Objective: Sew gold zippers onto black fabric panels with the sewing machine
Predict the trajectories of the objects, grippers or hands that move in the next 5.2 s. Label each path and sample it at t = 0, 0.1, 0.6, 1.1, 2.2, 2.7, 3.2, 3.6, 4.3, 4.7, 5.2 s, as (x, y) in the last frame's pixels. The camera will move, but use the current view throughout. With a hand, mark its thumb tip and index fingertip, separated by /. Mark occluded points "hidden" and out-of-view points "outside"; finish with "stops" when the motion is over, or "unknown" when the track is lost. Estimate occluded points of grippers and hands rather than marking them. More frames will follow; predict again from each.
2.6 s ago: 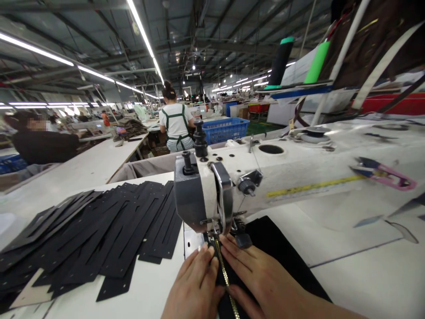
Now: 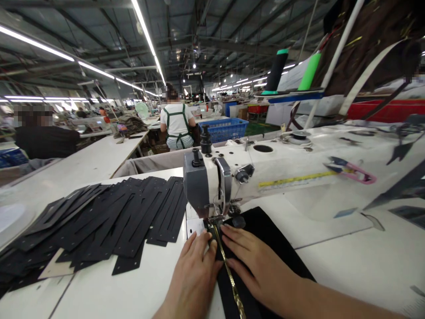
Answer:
black fabric panel with gold zipper: (251, 261) (254, 261) (254, 267) (251, 255) (257, 258) (256, 256) (252, 242) (246, 234) (243, 221) (240, 227) (237, 223)
left hand: (217, 256)/(219, 242) (217, 256)/(220, 243) (216, 252)/(220, 237) (214, 251)/(220, 242) (226, 311)/(233, 296) (224, 304)/(231, 290) (222, 282)/(230, 273) (218, 256)/(222, 256) (209, 253)/(220, 241) (215, 269)/(221, 262) (214, 264)/(219, 261)
right hand: (233, 255)/(220, 237) (234, 263)/(220, 241) (230, 258)/(219, 236) (233, 265)/(221, 240) outside/(234, 297) outside/(232, 291) (243, 299)/(226, 272) (231, 274)/(220, 252) (225, 245)/(216, 236) (220, 242)/(218, 240) (215, 246)/(222, 246)

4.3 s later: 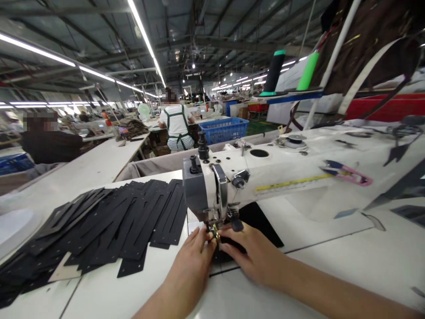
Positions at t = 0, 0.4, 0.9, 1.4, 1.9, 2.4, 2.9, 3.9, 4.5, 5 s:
left hand: (210, 255)/(221, 244) (216, 272)/(221, 264) (215, 266)/(220, 263) (217, 270)/(224, 261) (213, 272)/(221, 273) (213, 270)/(225, 254) (217, 270)/(228, 254) (220, 270)/(221, 260) (216, 257)/(219, 258) (219, 255)/(221, 253)
right hand: (225, 248)/(216, 239) (221, 245)/(219, 242) (216, 249)/(223, 248) (217, 241)/(219, 237) (216, 238)/(214, 242) (222, 230)/(221, 230) (219, 225)/(223, 227) (230, 259)/(224, 253) (230, 257)/(222, 250) (231, 256)/(222, 246)

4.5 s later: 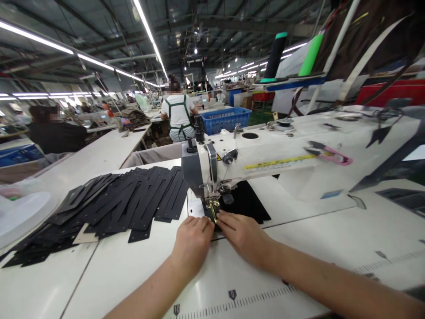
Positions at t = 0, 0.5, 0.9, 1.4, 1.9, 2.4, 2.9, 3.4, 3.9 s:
left hand: (210, 228)/(213, 229) (212, 224)/(214, 224) (210, 219)/(212, 218) (206, 221)/(211, 219) (204, 219)/(209, 218) (203, 220)/(209, 219) (205, 219)/(209, 220) (204, 217)/(209, 217) (204, 216)/(208, 215)
right hand: (222, 227)/(215, 222) (223, 226)/(216, 219) (222, 218)/(214, 213) (217, 216)/(212, 210) (217, 214)/(213, 213) (225, 206)/(222, 209) (218, 215)/(213, 211) (217, 210)/(214, 210) (216, 210)/(212, 209)

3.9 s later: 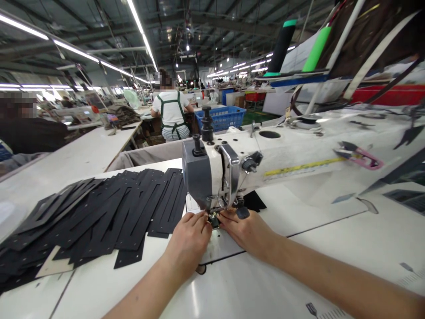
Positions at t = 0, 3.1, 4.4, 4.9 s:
black fabric panel with gold zipper: (244, 200) (269, 252) (267, 245) (265, 246)
left hand: (209, 229)/(212, 227) (216, 240)/(220, 234) (213, 231)/(217, 227) (215, 229)/(217, 227)
right hand: (222, 222)/(217, 220) (251, 193)/(251, 191) (225, 231)/(218, 217) (224, 230)/(219, 219)

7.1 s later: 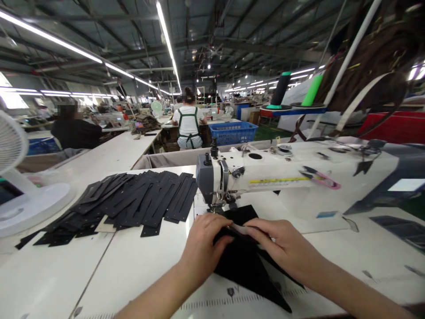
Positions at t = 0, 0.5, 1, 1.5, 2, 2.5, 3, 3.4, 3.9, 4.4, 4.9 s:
black fabric panel with gold zipper: (244, 255) (239, 243) (246, 250) (249, 248) (251, 250) (246, 248) (246, 247) (246, 250) (245, 250) (247, 246) (242, 242)
left hand: (229, 234)/(233, 225) (227, 224)/(232, 228) (214, 264)/(224, 271) (216, 236)/(222, 232) (215, 236)/(220, 230) (215, 237)/(220, 228) (210, 237)/(216, 218) (215, 234)/(221, 225) (213, 236)/(221, 226) (216, 233)/(220, 224) (213, 233)/(220, 229)
right hand: (248, 226)/(244, 237) (242, 257)/(232, 250) (241, 220)/(236, 214) (254, 210)/(246, 201) (248, 198)/(250, 208) (225, 228)/(223, 225) (223, 231)/(218, 214) (223, 230)/(218, 214) (222, 231)/(218, 215) (223, 226)/(219, 213) (225, 235)/(219, 218)

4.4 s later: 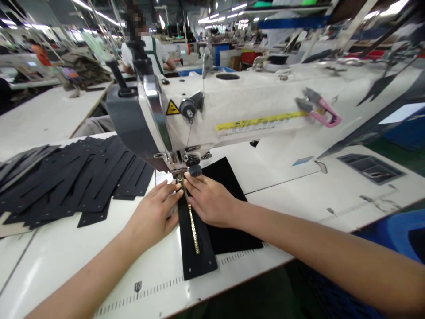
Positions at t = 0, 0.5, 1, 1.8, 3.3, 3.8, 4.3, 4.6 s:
black fabric panel with gold zipper: (215, 213) (210, 211) (208, 203) (203, 194) (203, 186) (207, 183) stops
left hand: (178, 207)/(184, 194) (172, 208)/(183, 201) (174, 199)/(184, 193) (174, 206)/(182, 200) (179, 200)/(170, 206) (177, 212)/(182, 212) (172, 201)/(171, 211) (175, 214)/(183, 213)
right hand: (186, 198)/(182, 182) (189, 207)/(182, 188) (189, 198)/(181, 184) (186, 187)/(183, 183) (184, 189)/(192, 195) (191, 219)/(189, 208) (187, 204)/(189, 196) (190, 211)/(184, 208)

